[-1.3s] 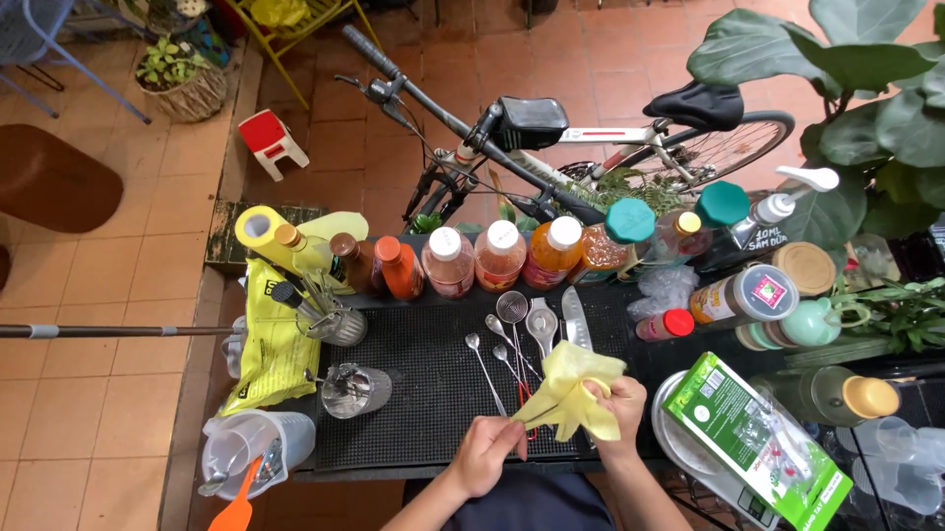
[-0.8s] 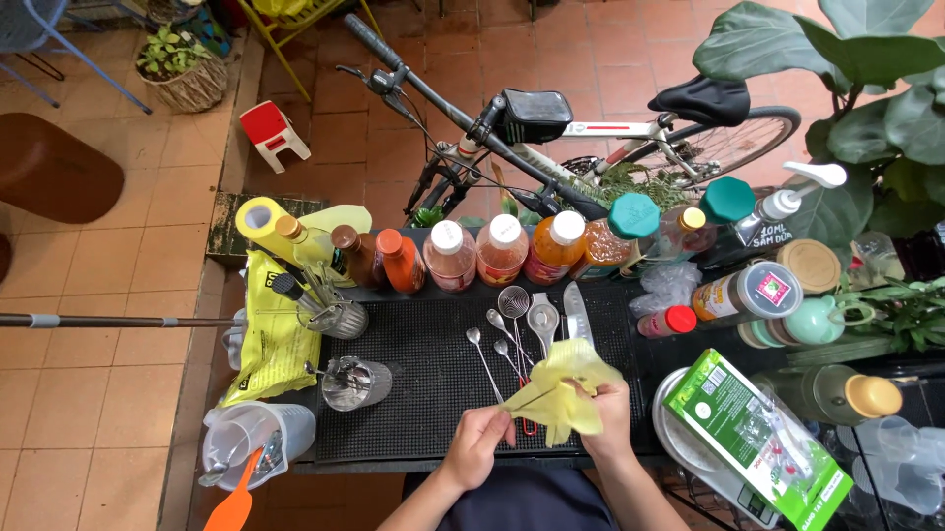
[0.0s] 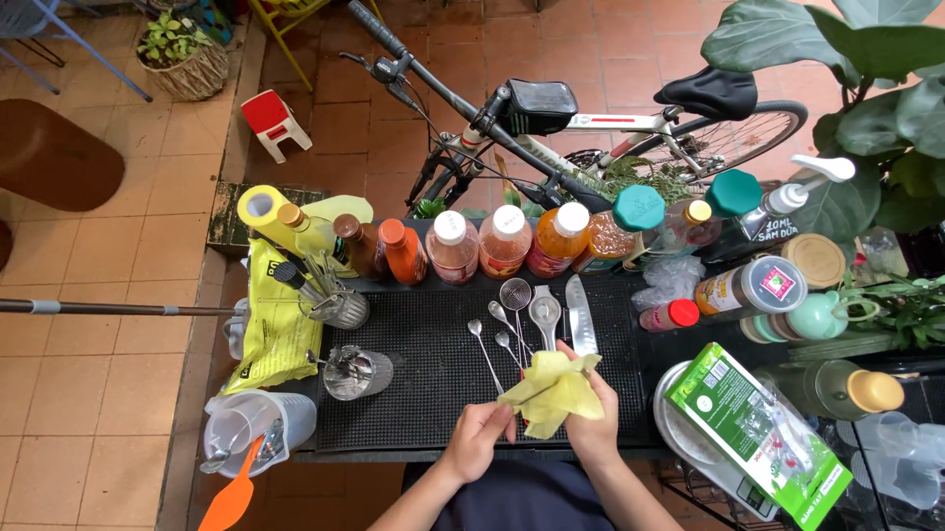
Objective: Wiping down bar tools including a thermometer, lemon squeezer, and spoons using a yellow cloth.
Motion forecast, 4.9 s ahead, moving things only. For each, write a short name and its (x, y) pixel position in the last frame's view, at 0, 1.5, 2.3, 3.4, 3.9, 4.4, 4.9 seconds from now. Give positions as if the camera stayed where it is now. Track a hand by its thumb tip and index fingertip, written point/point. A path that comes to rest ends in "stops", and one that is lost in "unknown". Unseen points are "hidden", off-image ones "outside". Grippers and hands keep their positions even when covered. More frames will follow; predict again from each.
yellow cloth: (555, 392) (541, 382) (564, 386) (571, 373) (564, 384) (559, 379) (517, 413)
long-handled metal spoon: (536, 394) (539, 381) (547, 393) (554, 396) stops
right hand: (563, 375)/(558, 345) (556, 391)/(544, 381) (575, 388)/(576, 361) (597, 385)/(611, 359) (575, 384)/(576, 375) (565, 382)/(566, 352) (519, 420)/(530, 365)

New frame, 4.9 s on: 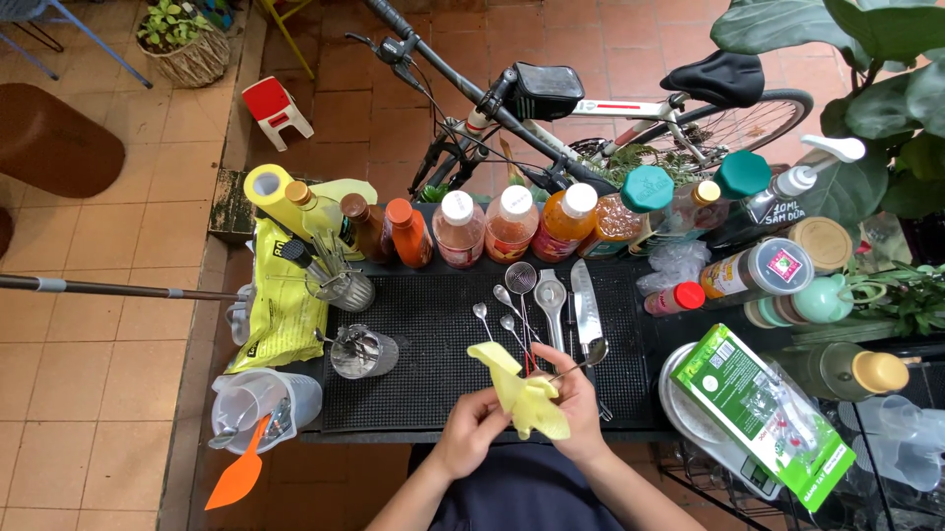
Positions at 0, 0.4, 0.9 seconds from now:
long-handled metal spoon: (561, 373) (557, 352) (565, 371)
right hand: (523, 402)/(534, 349) (518, 379)/(532, 342) (521, 406)/(510, 390)

